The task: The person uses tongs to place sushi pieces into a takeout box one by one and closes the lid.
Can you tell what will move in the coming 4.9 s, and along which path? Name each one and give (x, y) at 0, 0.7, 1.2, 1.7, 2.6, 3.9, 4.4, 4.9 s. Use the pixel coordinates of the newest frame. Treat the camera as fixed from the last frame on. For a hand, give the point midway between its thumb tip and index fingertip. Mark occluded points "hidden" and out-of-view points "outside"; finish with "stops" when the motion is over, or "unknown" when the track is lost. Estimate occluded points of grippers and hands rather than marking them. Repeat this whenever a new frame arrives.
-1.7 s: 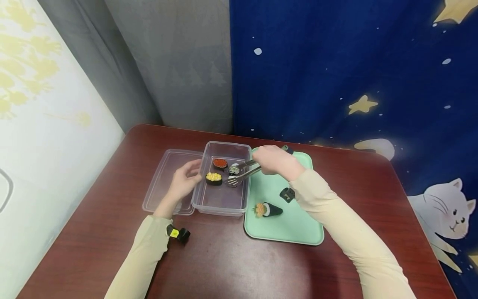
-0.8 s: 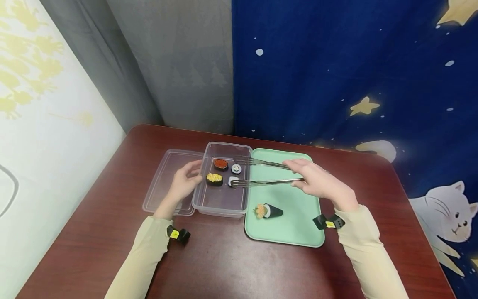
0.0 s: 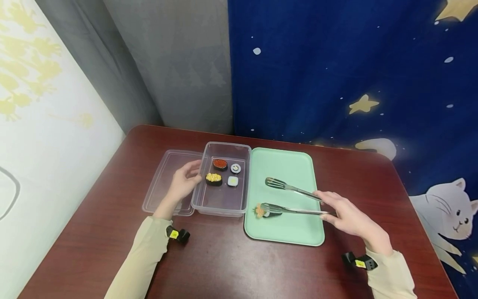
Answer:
metal tongs: (296, 200) (298, 213) (298, 215) (299, 215) (303, 190) (255, 180) (246, 183) (243, 184)
cone-shaped sushi hand roll: (267, 211) (267, 211) (268, 210) (269, 207) (272, 181) (222, 180) (216, 190) (216, 193)
right hand: (313, 207) (313, 219) (310, 221) (312, 221) (318, 198) (265, 183) (256, 182) (253, 183)

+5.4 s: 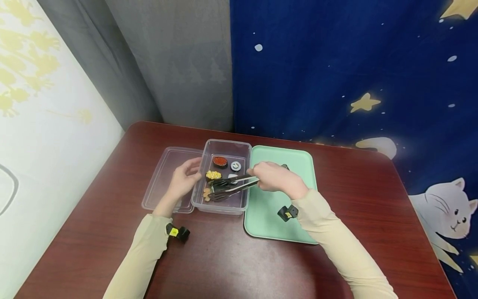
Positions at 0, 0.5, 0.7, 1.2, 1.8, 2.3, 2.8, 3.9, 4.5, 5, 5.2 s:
metal tongs: (242, 184) (245, 182) (253, 176) (273, 167) (307, 169) (331, 180) (337, 190) (339, 196) stops
left hand: (196, 167) (196, 167) (196, 167) (196, 167) (196, 167) (196, 167) (196, 167) (196, 166) (187, 163) (162, 167) (154, 169)
right hand: (254, 181) (257, 180) (262, 176) (283, 172) (315, 181) (333, 191) (340, 200) (341, 196) (316, 176) (269, 161) (245, 161)

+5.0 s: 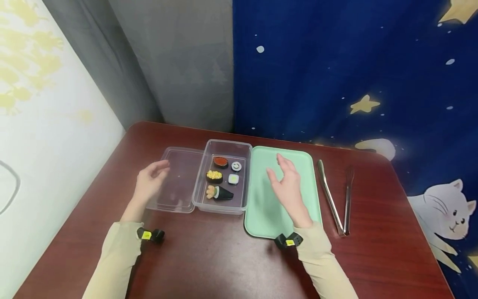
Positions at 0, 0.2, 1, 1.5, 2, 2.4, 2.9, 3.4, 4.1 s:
clear plastic lid: (177, 179) (177, 179) (177, 179) (177, 179) (175, 178) (171, 178) (164, 180) (144, 179) (129, 167)
left hand: (163, 166) (155, 169) (146, 174) (147, 173) (149, 171) (145, 173) (133, 175) (113, 171) (93, 163)
right hand: (269, 162) (246, 161) (170, 180) (159, 187) (169, 188) (170, 185) (174, 185) (166, 181) (157, 167)

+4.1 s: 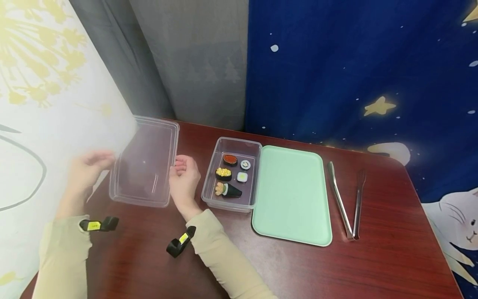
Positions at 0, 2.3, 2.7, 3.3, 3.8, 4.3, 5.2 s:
clear plastic lid: (144, 161) (176, 143) (200, 143) (228, 152) (234, 166) stops
right hand: (169, 163) (204, 143) (227, 145) (253, 158) (258, 170) (257, 172) (258, 168)

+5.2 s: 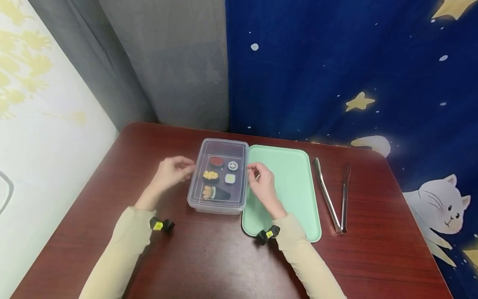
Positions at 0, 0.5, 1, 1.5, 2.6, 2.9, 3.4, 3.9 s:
left hand: (191, 164) (201, 140) (200, 141) (196, 159) (186, 203) stops
right hand: (245, 168) (242, 145) (241, 145) (241, 159) (237, 209) stops

